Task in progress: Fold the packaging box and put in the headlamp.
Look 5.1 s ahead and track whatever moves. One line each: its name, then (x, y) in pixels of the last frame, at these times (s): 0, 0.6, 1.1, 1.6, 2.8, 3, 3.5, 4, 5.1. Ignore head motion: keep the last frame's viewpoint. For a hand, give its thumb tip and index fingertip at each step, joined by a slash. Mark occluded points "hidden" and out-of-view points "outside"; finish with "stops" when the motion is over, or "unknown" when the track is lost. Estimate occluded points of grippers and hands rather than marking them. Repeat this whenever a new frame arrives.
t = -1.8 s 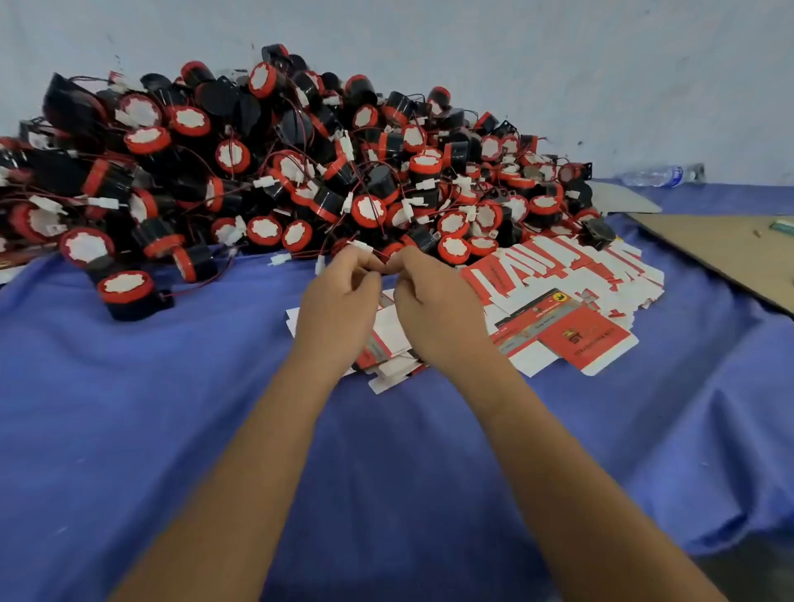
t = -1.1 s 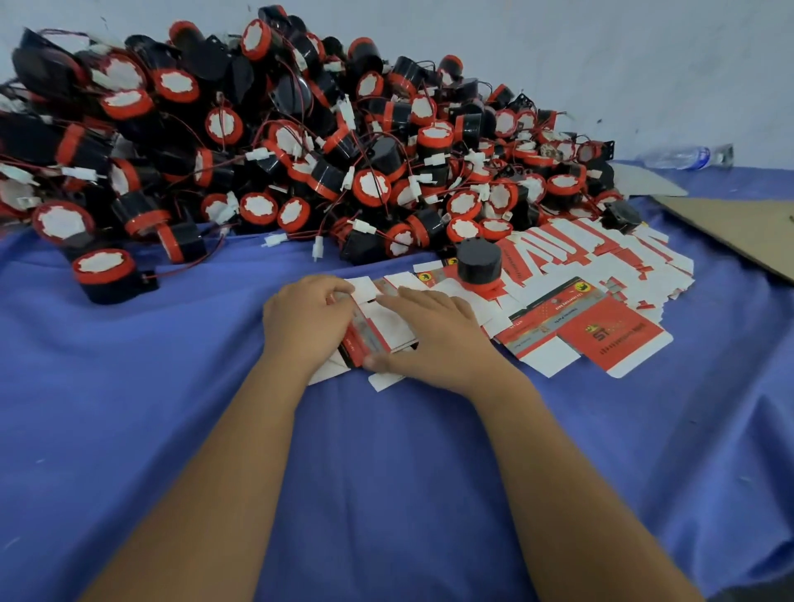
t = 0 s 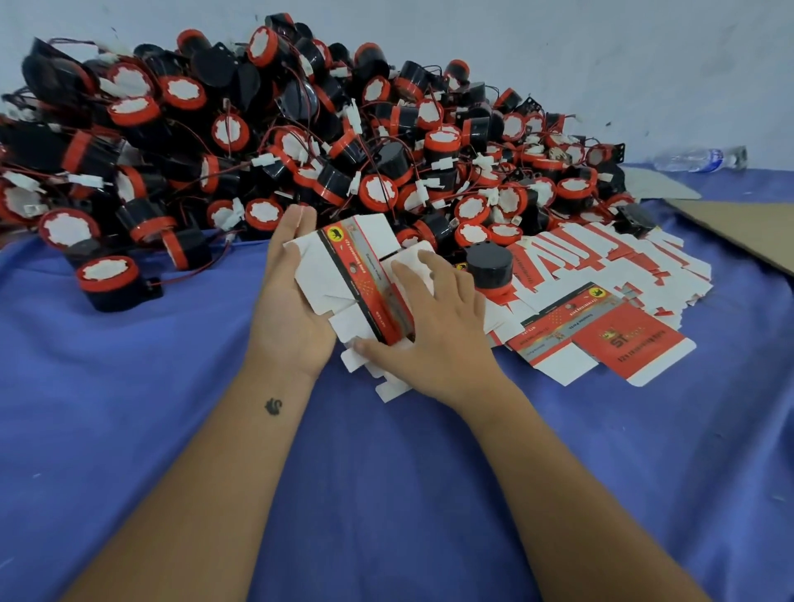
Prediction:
red and white packaging box: (362, 281) (371, 270) (411, 272) (411, 267) (397, 283) (395, 283) (398, 298) (407, 289) (374, 275)
left hand: (294, 244)/(304, 209) (327, 234)/(347, 210) (372, 290)/(373, 203) (401, 272)/(380, 208) (359, 263)/(368, 223) (363, 263)/(372, 223) (375, 283)/(401, 270) (394, 270)/(403, 216) (389, 314)/(351, 264)
right hand: (353, 336)/(394, 257) (373, 330)/(383, 275) (466, 271)/(454, 268) (462, 266)/(453, 263) (436, 256)/(407, 258) (409, 277)/(399, 259) (414, 282)/(408, 240) (426, 257)/(409, 249) (446, 276)/(476, 240)

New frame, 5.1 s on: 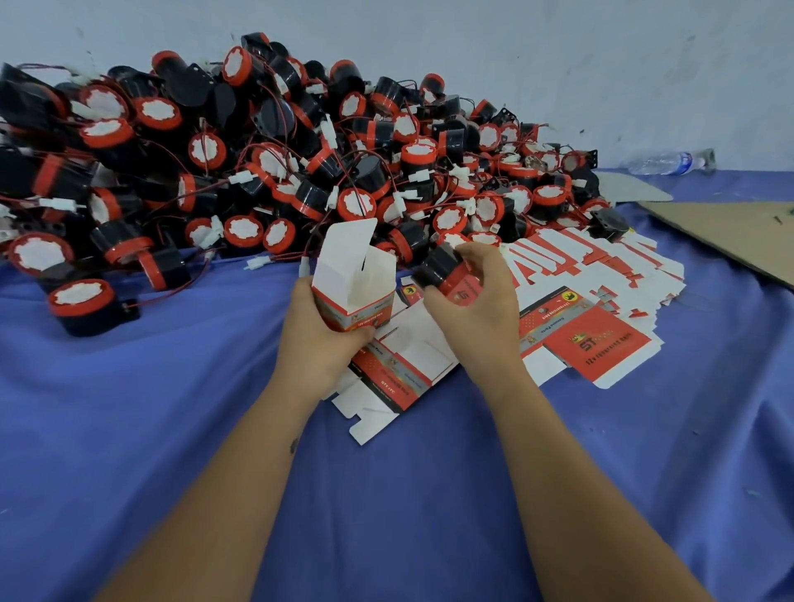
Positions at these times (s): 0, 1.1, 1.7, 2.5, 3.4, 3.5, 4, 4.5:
red and white packaging box: (354, 288) (369, 295) (369, 296) (378, 314) (376, 317) (375, 315) (372, 318) (363, 325)
black and red headlamp: (449, 274) (372, 297) (371, 301) (361, 315) (365, 321) (366, 321) (359, 319) hidden
left hand: (371, 326)/(331, 277) (383, 340)/(371, 284) (385, 327)/(366, 284) (370, 332)/(376, 279) (372, 312)/(379, 288) (369, 310)/(374, 288) (338, 275)/(386, 283) (340, 303)/(352, 288)
right hand: (424, 286)/(452, 250) (366, 319)/(377, 283) (381, 304)/(383, 297) (435, 263)/(450, 239) (389, 300)/(394, 267) (392, 300)/(394, 282) (402, 293)/(380, 288) (410, 315)/(382, 298)

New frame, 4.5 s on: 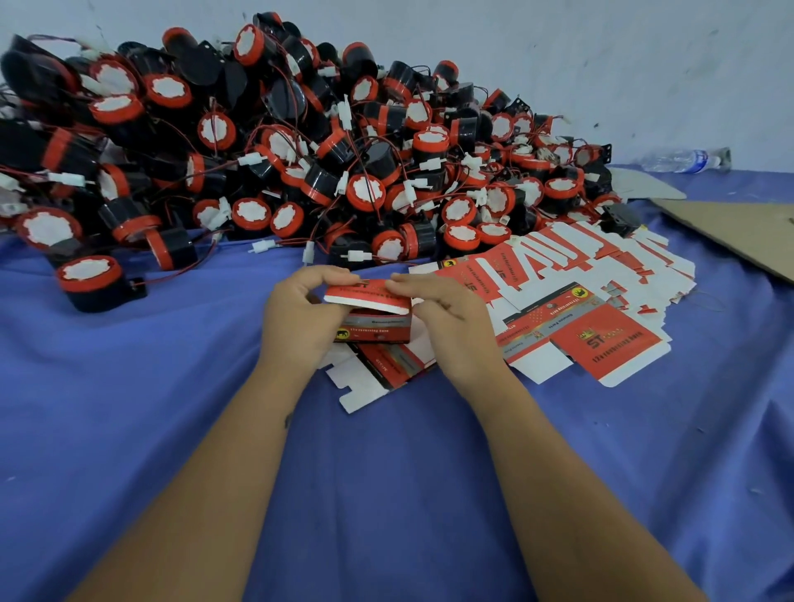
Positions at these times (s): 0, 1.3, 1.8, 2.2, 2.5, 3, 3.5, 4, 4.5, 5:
red and white packaging box: (370, 310) (372, 303) (379, 300) (380, 298) (382, 297) (381, 295) (383, 291) (482, 250) (719, 311) (726, 320)
left hand: (347, 288)/(360, 272) (379, 322)/(383, 294) (382, 303)/(394, 272) (381, 296)/(389, 284) (389, 299)/(396, 274) (388, 298)/(388, 290) (351, 302)/(378, 283) (379, 287)/(411, 255) (578, 389)/(610, 375) (476, 353)/(544, 316)
right hand: (417, 302)/(389, 284) (396, 300)/(388, 291) (411, 290)/(402, 271) (410, 288)/(399, 269) (410, 284)/(409, 284) (407, 293)/(400, 285) (391, 313)/(404, 297) (464, 274)/(509, 236) (684, 315)/(745, 322) (670, 308)/(737, 284)

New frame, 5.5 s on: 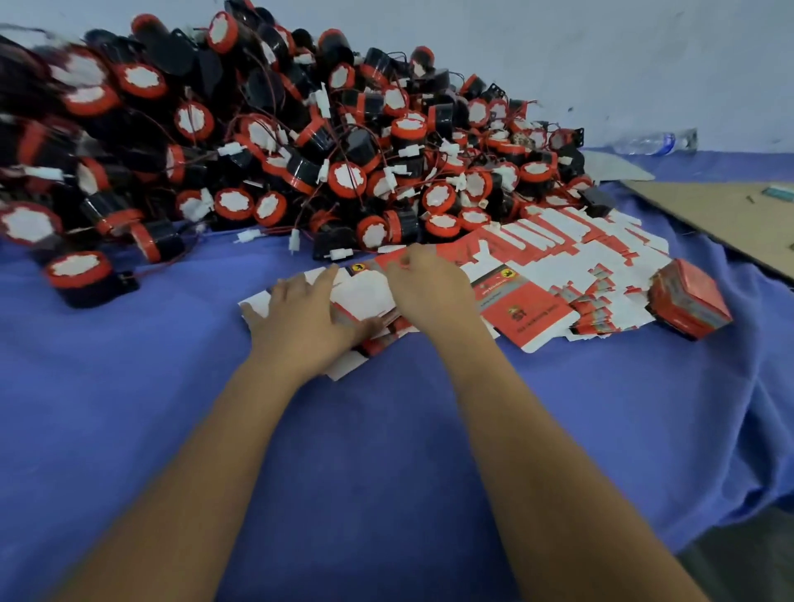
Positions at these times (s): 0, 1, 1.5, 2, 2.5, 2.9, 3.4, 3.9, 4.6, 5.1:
red and white packaging box: (351, 303) (317, 303) (348, 256) (379, 262) (355, 249) (342, 253) (346, 261) (335, 265) (336, 281) (338, 266)
left hand: (381, 312)/(337, 267) (254, 275)/(259, 252) (294, 253)/(306, 222) (361, 290)/(365, 218) (339, 245)/(326, 201) (330, 259)/(308, 206) (309, 248)/(328, 229) (311, 247)/(322, 225) (311, 263)/(346, 259) (329, 261)/(327, 218)
right hand: (395, 263)/(405, 277) (317, 337)/(334, 292) (385, 274)/(382, 293) (427, 253)/(410, 262) (374, 244)/(378, 233) (360, 255)/(353, 238) (364, 265)/(352, 243) (366, 244)/(348, 240) (362, 257)/(342, 244) (351, 257)/(355, 232)

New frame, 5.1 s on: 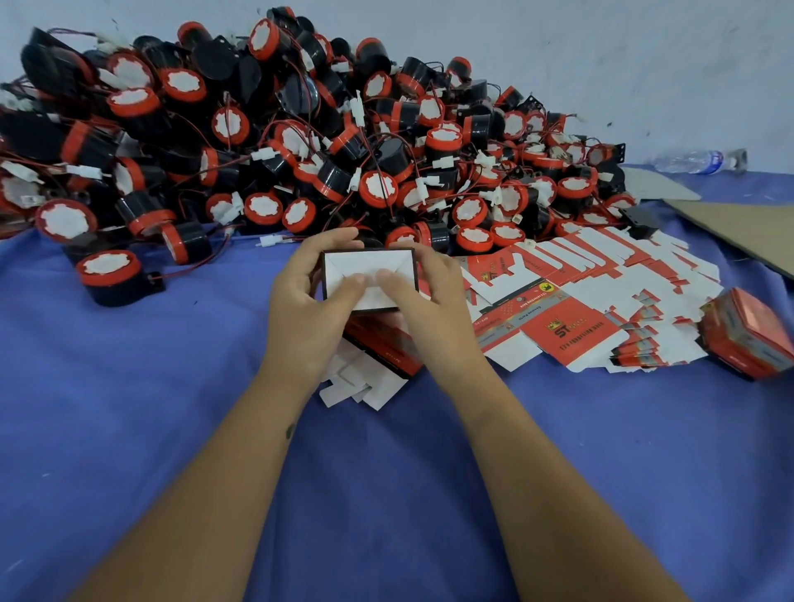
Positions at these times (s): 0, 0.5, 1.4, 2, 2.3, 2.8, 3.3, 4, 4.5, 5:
red and white packaging box: (368, 279) (334, 242) (313, 236) (354, 258) (349, 258) (358, 255) (365, 271) (368, 270) (364, 296) (364, 295)
black and red headlamp: (417, 237) (417, 237) (396, 221) (417, 249) (417, 246) (404, 205) (362, 270) (359, 286) (348, 292) (337, 296)
left hand: (358, 272)/(359, 228) (342, 253)/(329, 246) (339, 255)/(296, 250) (375, 290)/(323, 251) (372, 288)/(320, 252) (385, 289)/(336, 235) (374, 318)/(351, 253) (367, 297)/(353, 240) (341, 279)/(359, 261) (370, 280)/(366, 265)
right hand: (381, 269)/(386, 243) (407, 230)/(403, 203) (396, 232)/(423, 214) (497, 250)/(511, 240) (399, 264)/(434, 225) (404, 237)/(436, 179) (357, 302)/(377, 248) (373, 281)/(372, 291) (415, 237)/(431, 219) (366, 257)/(346, 286)

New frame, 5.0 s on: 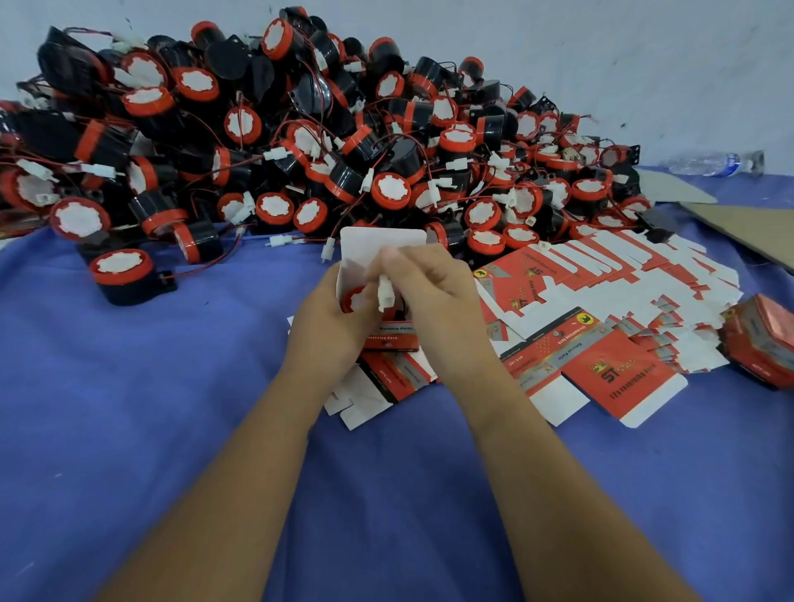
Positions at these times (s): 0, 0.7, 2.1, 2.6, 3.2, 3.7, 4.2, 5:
red and white packaging box: (377, 298) (367, 292) (372, 302) (372, 295) (367, 285) (371, 282) (376, 293) (376, 297)
black and red headlamp: (360, 302) (348, 298) (370, 297) (370, 293) (360, 289) (367, 288) (375, 287) hidden
left hand: (383, 283)/(379, 267) (366, 283)/(360, 260) (355, 288)/(359, 263) (347, 283)/(351, 250) (335, 272)/(345, 251) (358, 275)/(356, 251) (360, 280)/(356, 256) (366, 309)/(369, 274)
right hand: (382, 260)/(362, 289) (403, 283)/(401, 276) (405, 291)/(389, 258) (407, 284)/(418, 250) (380, 289)/(367, 262) (378, 297)/(362, 296) (416, 285)/(401, 244) (393, 302)/(394, 277)

